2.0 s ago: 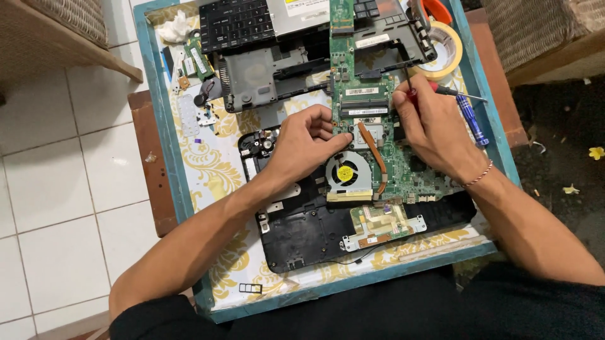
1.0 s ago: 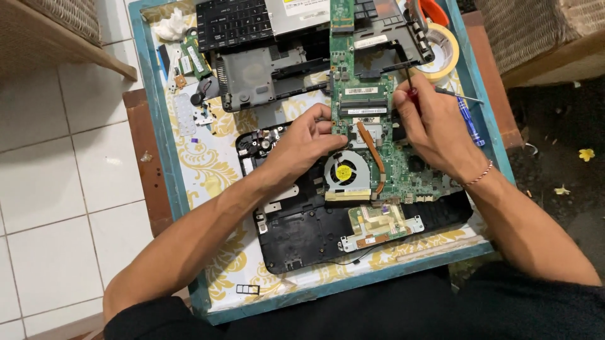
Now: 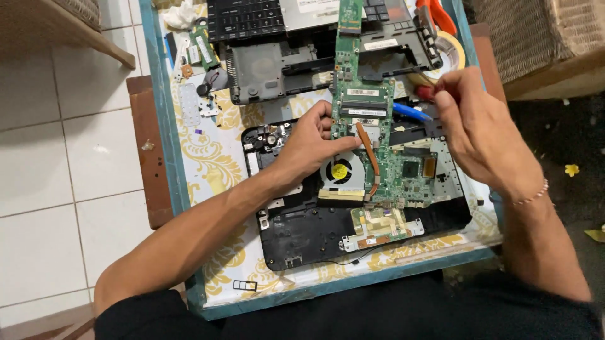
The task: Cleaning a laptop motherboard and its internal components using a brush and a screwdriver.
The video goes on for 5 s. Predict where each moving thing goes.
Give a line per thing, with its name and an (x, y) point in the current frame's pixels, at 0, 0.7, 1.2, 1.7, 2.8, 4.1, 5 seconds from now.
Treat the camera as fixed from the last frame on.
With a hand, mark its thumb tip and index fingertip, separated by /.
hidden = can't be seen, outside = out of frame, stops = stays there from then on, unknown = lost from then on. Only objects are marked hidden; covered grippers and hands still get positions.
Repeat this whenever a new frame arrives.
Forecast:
small screwdriver with translucent red handle: (430, 83) (413, 137) (403, 141) (397, 142) (374, 142) (359, 149) (416, 78)
left hand: (358, 140)/(336, 127) (359, 140)/(337, 127) (357, 142)/(339, 127) (357, 142)/(338, 125) (346, 141)/(337, 128) (344, 138)/(334, 128) (343, 129)/(337, 126)
right hand: (440, 95)/(443, 97) (418, 145)/(414, 126) (432, 145)/(412, 141) (415, 144)/(413, 145) (381, 146)/(381, 133) (388, 149)/(367, 140) (408, 94)/(423, 102)

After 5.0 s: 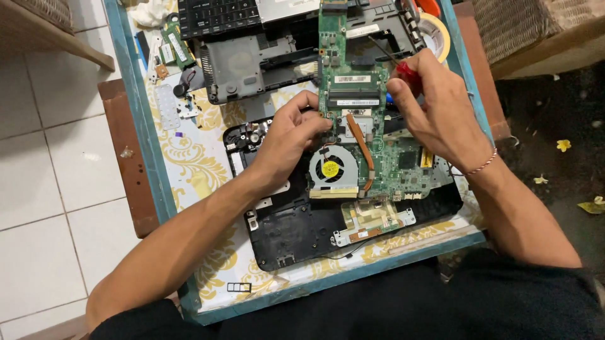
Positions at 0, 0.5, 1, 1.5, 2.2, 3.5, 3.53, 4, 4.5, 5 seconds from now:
green laptop motherboard with fan: (364, 138) (361, 115) (360, 102) (284, 21) (308, 37) (293, 32) (291, 31) (287, 27) (284, 22) (293, 29)
small screwdriver with translucent red handle: (399, 64) (405, 66) (421, 56) (403, 64) (365, 107) hidden hidden (361, 111) stops
blue toothbrush: (390, 98) (390, 98) (390, 98) (390, 98) (390, 98) (354, 109) (359, 103) (362, 102) (360, 115) (348, 122)
left hand: (328, 121)/(321, 118) (325, 105)/(320, 95) (343, 132)/(307, 80) (276, 68)/(214, 48) (284, 70)/(231, 56) (281, 79)/(249, 51) (280, 79)/(248, 50) (279, 80)/(252, 49) (280, 74)/(228, 57) (284, 83)/(247, 53)
right hand: (391, 82)/(408, 88) (378, 92)/(407, 94) (397, 72)/(404, 82) (402, 67)/(401, 72) (380, 101)/(390, 91) (363, 114)/(371, 112) (367, 109)/(374, 109) (369, 108)/(371, 108) (367, 116)/(375, 114) (356, 122)/(363, 115)

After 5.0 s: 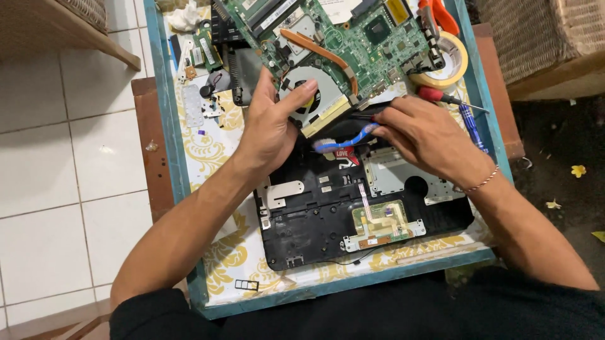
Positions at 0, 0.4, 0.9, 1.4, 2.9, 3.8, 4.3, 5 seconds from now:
green laptop motherboard with fan: (320, 41) (323, 43) (328, 46) (325, 43) (306, 35) (312, 38) (315, 38) (330, 53)
blue toothbrush: (367, 130) (375, 126) (389, 119) (396, 111) (422, 68) (423, 62) (417, 72) (400, 91)
left hand: (309, 89)/(275, 60) (306, 93)/(286, 62) (319, 89)/(272, 69) (317, 85)/(270, 61) (302, 80)/(261, 52) (301, 84)/(273, 51) (301, 89)/(280, 56) (307, 92)/(298, 66)
right hand: (375, 131)/(381, 125) (382, 125)/(388, 120) (397, 121)/(401, 113) (402, 111)/(408, 113) (422, 79)/(423, 85) (422, 78)/(423, 89) (415, 83)/(422, 96) (396, 103)/(408, 116)

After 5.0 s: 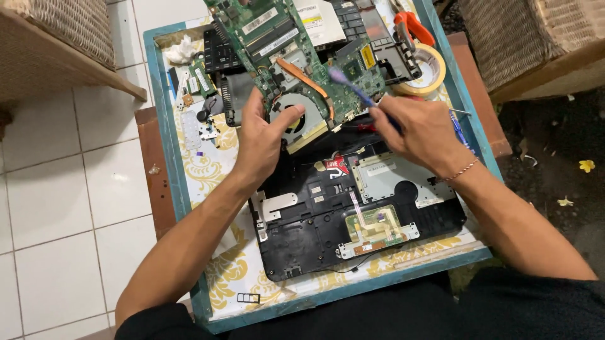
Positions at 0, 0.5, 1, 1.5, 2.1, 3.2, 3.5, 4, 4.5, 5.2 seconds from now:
green laptop motherboard with fan: (306, 73) (312, 78) (320, 85) (328, 95) (338, 112) (345, 134) (346, 135) (347, 136) (354, 144) (354, 144)
blue toothbrush: (371, 102) (374, 95) (366, 101) (394, 74) (393, 68) (371, 90) (371, 89) (367, 94) (371, 90) (379, 74)
left hand: (288, 109)/(279, 86) (296, 111)/(287, 81) (303, 117)/(297, 84) (305, 124)/(296, 85) (310, 111)/(320, 108) (321, 140)/(306, 154) (321, 146)/(310, 147) (323, 158)/(308, 147) (317, 140)/(306, 148) (199, 111)/(198, 115)
right hand: (374, 113)/(387, 124) (378, 105)/(389, 119) (371, 113)/(387, 128) (398, 91)/(402, 105) (400, 86)/(396, 99) (378, 103)/(389, 108) (378, 103)/(389, 109) (375, 106)/(388, 116) (379, 102)/(392, 115) (389, 91)/(393, 104)

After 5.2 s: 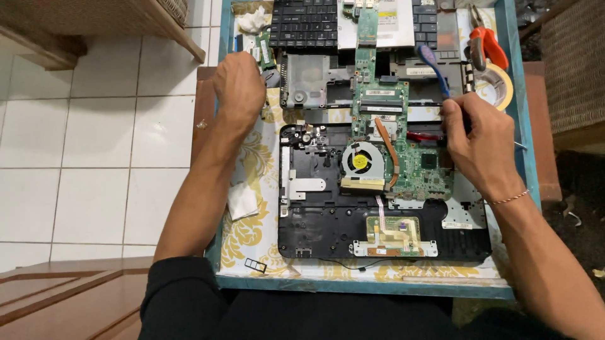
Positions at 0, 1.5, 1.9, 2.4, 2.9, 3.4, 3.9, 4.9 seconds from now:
blue toothbrush: (442, 83) (460, 111) (436, 121) (433, 128) (430, 135) (413, 146) (421, 141) (422, 138)
small round black part with wire: hidden hidden (395, 125) (390, 129) (380, 124) (379, 128) (382, 126) (388, 124)
left hand: (254, 80)/(253, 83) (404, 118)/(412, 111) (406, 130)/(411, 126) (404, 130)/(410, 128) (397, 125)/(398, 125) (399, 130)/(397, 129) (398, 134)/(398, 130) (399, 130)/(407, 107)
right hand: (448, 102)/(448, 117) (434, 113)/(433, 114) (414, 122)/(414, 136) (411, 123)/(418, 146) (408, 126)/(412, 115) (408, 131)/(405, 129) (407, 127)/(409, 132) (414, 123)/(412, 127)

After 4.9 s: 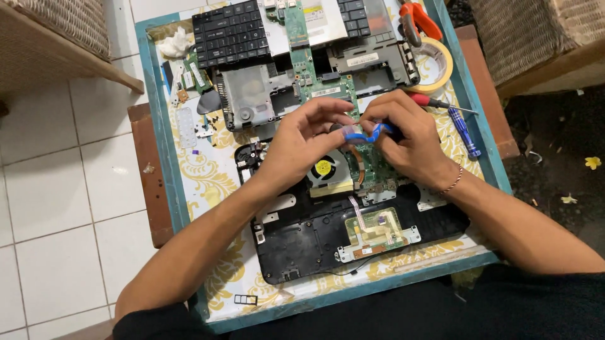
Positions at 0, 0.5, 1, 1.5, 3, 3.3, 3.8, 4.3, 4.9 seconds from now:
blue toothbrush: (375, 133) (373, 133) (377, 140) (374, 129) (376, 131) (400, 109) (364, 147) (366, 150) (374, 157)
small round black part with wire: (337, 128) (336, 139) (345, 127) hidden (313, 124) (297, 114) hidden hidden (339, 121)
left hand: (350, 132)/(352, 106) (339, 123)/(352, 123) (350, 134)/(355, 120) (349, 130)/(351, 122) (328, 112)/(336, 112) (318, 102)/(323, 102) (311, 97)/(328, 88) (341, 123)/(347, 119) (335, 110)/(335, 113)
right hand: (364, 119)/(363, 124) (364, 123)/(360, 125) (361, 124)/(363, 134) (362, 124)/(361, 124) (353, 141)/(334, 117) (371, 127)/(349, 107) (367, 121)/(338, 106) (354, 131)/(348, 102) (359, 124)/(357, 122)

